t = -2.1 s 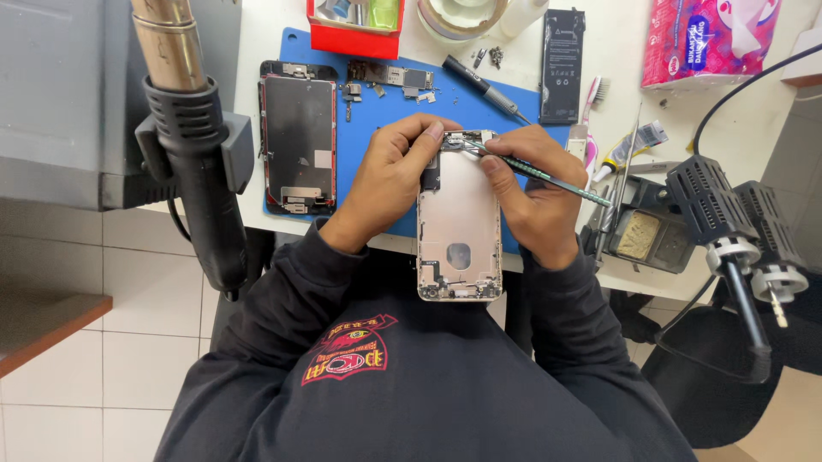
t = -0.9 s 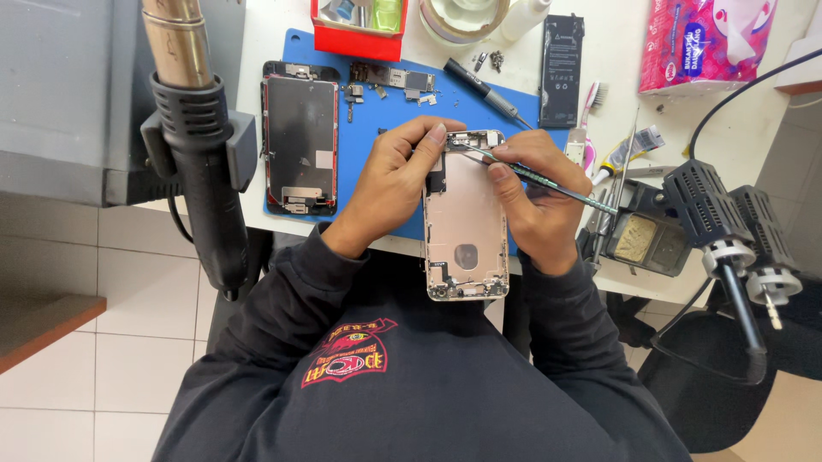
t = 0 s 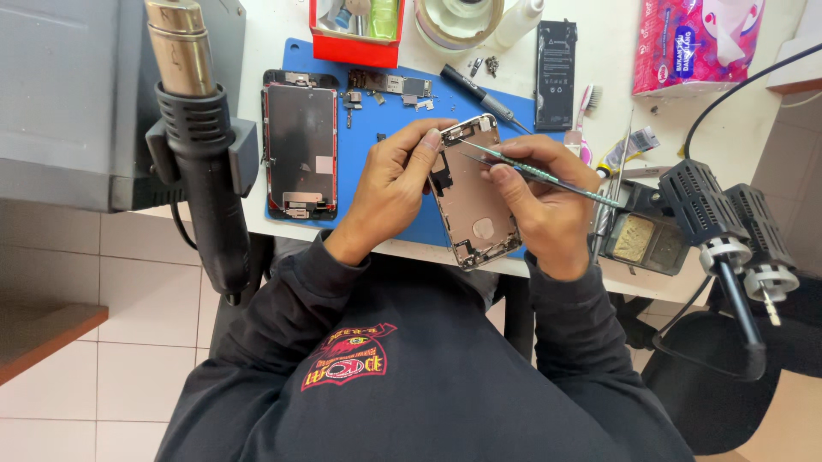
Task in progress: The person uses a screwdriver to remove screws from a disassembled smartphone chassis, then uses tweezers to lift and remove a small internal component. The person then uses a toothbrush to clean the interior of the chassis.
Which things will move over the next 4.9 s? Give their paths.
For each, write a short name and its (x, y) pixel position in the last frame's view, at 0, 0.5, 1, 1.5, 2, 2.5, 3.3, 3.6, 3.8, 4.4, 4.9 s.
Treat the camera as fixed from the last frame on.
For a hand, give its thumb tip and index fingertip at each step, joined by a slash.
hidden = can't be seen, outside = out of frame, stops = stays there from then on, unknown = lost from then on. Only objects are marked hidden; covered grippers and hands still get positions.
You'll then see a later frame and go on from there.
rose-gold phone chassis: (473, 193) (470, 203) (471, 204) (470, 205) (470, 203) (469, 202) (453, 208) (449, 218) (447, 204) (440, 197) (448, 203)
green metal tweezers: (542, 176) (526, 184) (527, 184) (526, 188) (520, 186) (520, 183) (469, 190) (452, 194) (490, 160) (474, 121) (594, 133)
left hand: (432, 132)/(459, 125) (428, 125)/(457, 123) (430, 127)/(459, 125) (430, 130)/(457, 126) (433, 130)/(459, 125) (431, 128)/(462, 123) (423, 137)/(451, 134) (422, 149)/(446, 148) (414, 145)/(437, 142) (401, 137)/(424, 136) (407, 130)/(436, 131)
right hand: (497, 165)/(508, 154) (485, 167)/(494, 157) (488, 167)/(496, 157) (486, 171)/(494, 162) (479, 170)/(488, 160) (481, 169)/(490, 156) (447, 159)/(448, 157) (446, 167)/(445, 168) (473, 141)/(474, 142) (474, 113)/(472, 112) (594, 96)/(542, 94)

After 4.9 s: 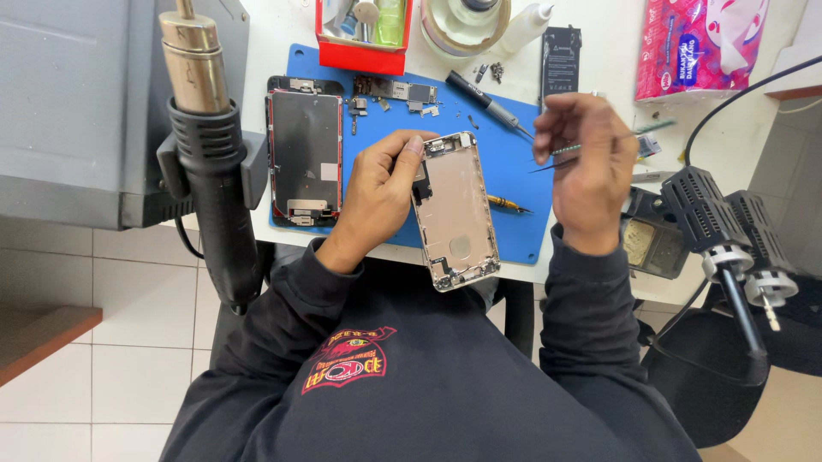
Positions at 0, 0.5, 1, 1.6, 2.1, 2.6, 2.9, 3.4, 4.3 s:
rose-gold phone chassis: (453, 212) (456, 216) (456, 221) (455, 227) (455, 229) (449, 229) (448, 229) (447, 229) (462, 228)
green metal tweezers: (601, 144) (548, 171) (531, 183) (531, 176) (523, 191) (519, 195) (521, 196) (522, 197) (532, 179)
left hand: (413, 139)/(442, 140) (416, 140)/(443, 139) (418, 141)/(445, 141) (417, 141)/(444, 146) (427, 139)/(455, 143) (426, 141)/(446, 143) (426, 142)/(445, 144) (428, 144)/(447, 146) (430, 148)/(449, 150)
right hand: (602, 108)/(549, 104) (572, 167)/(533, 160) (496, 182)/(514, 165) (506, 172)/(511, 161) (486, 193)/(496, 176) (482, 194)/(490, 181) (483, 199)/(491, 186) (484, 197)/(491, 184) (499, 161)/(506, 161)

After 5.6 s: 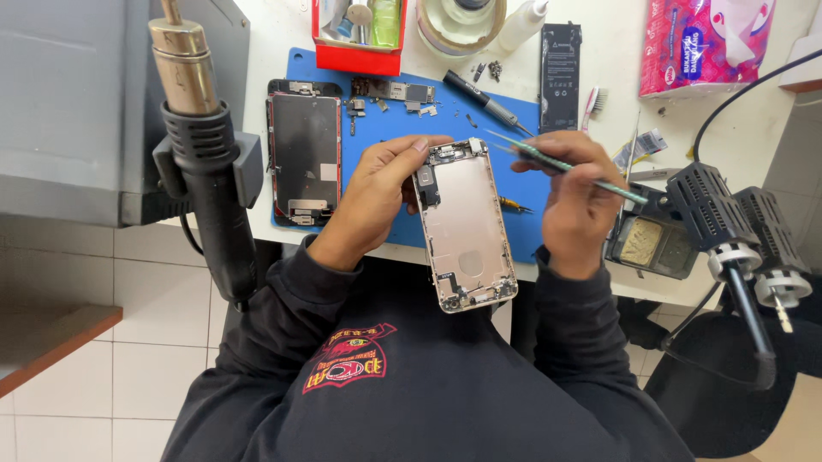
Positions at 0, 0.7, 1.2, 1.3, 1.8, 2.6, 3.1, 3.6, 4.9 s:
rose-gold phone chassis: (462, 225) (437, 220) (444, 219) (441, 216) (444, 212) (453, 211) (457, 209) (453, 211) (427, 202)
green metal tweezers: (565, 168) (483, 162) (486, 176) stops
small yellow screwdriver: (512, 205) (512, 205) (512, 205) (512, 205) (512, 205) (512, 205) (512, 205) (512, 205) (488, 190)
black and grey precision screwdriver: (488, 103) (488, 103) (488, 103) (488, 103) (488, 103) (488, 103) (488, 103) (491, 104) (501, 116)
left hand: (424, 146)/(448, 140) (386, 146)/(414, 137) (392, 145)/(416, 136) (393, 143)/(418, 134) (397, 145)/(419, 135) (401, 142)/(422, 135) (399, 141)/(420, 136) (398, 147)/(418, 137) (362, 136)/(390, 122)
right hand: (596, 167)/(541, 149) (490, 170)/(481, 153) (487, 178)/(480, 173) (487, 178)/(481, 171) (486, 177)/(482, 171) (484, 177)/(481, 170) (485, 177)/(481, 172) (512, 131)/(511, 127) (481, 197)/(480, 186)

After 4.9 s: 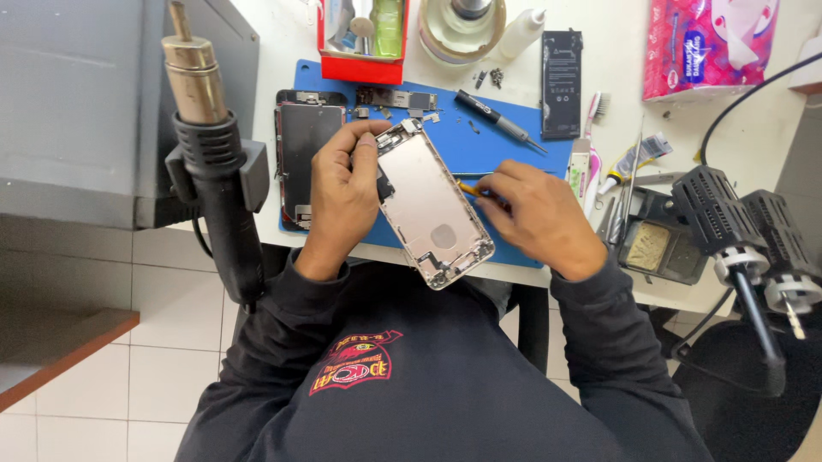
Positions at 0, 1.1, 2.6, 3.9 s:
rose-gold phone chassis: (428, 205) (459, 183) stops
small yellow screwdriver: (475, 191) (479, 159) (463, 155) (459, 163)
left hand: (364, 142)/(391, 128) (400, 155)/(419, 126) stops
right hand: (483, 201)/(482, 190) (488, 166)/(482, 156) (470, 159)/(468, 152) (470, 167)/(470, 157)

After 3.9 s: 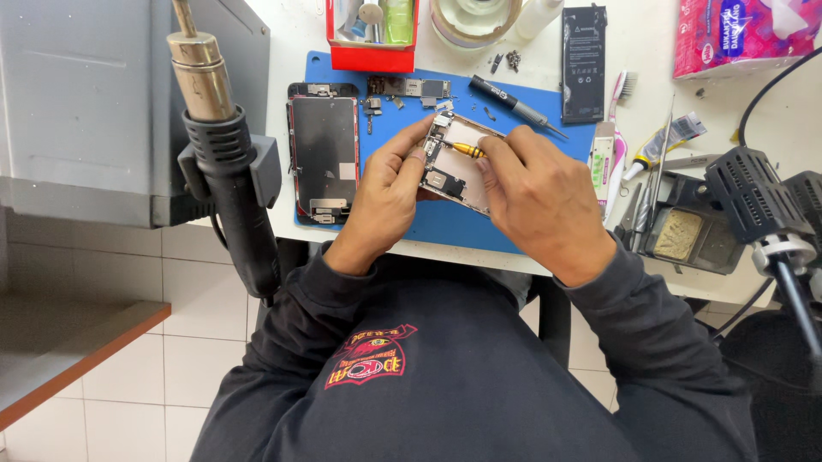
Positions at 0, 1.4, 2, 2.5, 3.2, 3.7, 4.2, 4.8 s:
rose-gold phone chassis: (475, 169) (474, 172) (473, 173) (472, 171) (474, 170) (474, 170) (479, 172) (465, 196)
small yellow screwdriver: (470, 150) (476, 152) (476, 154) (475, 151) (474, 150) (470, 151) (488, 145) (517, 126)
left hand: (413, 148)/(432, 116) (408, 153)/(428, 119) (407, 152)/(427, 118) (413, 151)/(431, 116) (411, 151)/(428, 116) (411, 151)/(428, 115) (404, 154)/(422, 116) (389, 172)/(416, 136)
right hand: (485, 155)/(485, 144) (469, 153)/(488, 143) (468, 158)/(488, 142) (469, 154)/(486, 139) (475, 153)/(486, 142) (475, 152)/(481, 143) (495, 152)/(501, 141) (529, 140)/(523, 125)

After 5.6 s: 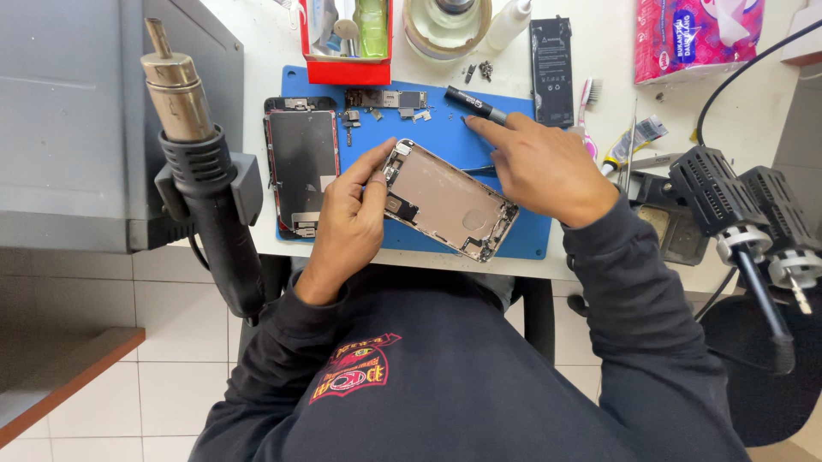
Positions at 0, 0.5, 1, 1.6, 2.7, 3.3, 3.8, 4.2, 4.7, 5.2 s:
rose-gold phone chassis: (448, 200) (447, 191) (455, 153) (464, 154) (483, 161) (474, 155) (475, 156) (470, 155) stops
small yellow screwdriver: (504, 140) (513, 145) (427, 169) (428, 172) (439, 189) (433, 175) (433, 175) stops
left hand: (372, 183)/(395, 146) (371, 176)/(394, 137) (384, 157)/(391, 120) (390, 168)/(395, 122) (398, 167)/(406, 131) (398, 168)/(404, 125) (398, 168)/(404, 124) (397, 169)/(406, 128) (398, 164)/(407, 124) (400, 161)/(409, 121)
right hand: (501, 153)/(471, 125) (523, 162)/(494, 126) (444, 166)/(442, 168) (447, 168)/(440, 172) (460, 188)/(455, 192) (458, 174)/(446, 175) (456, 175)/(445, 176) (458, 174)/(444, 173) (444, 173)/(440, 165) (441, 171)/(453, 164)

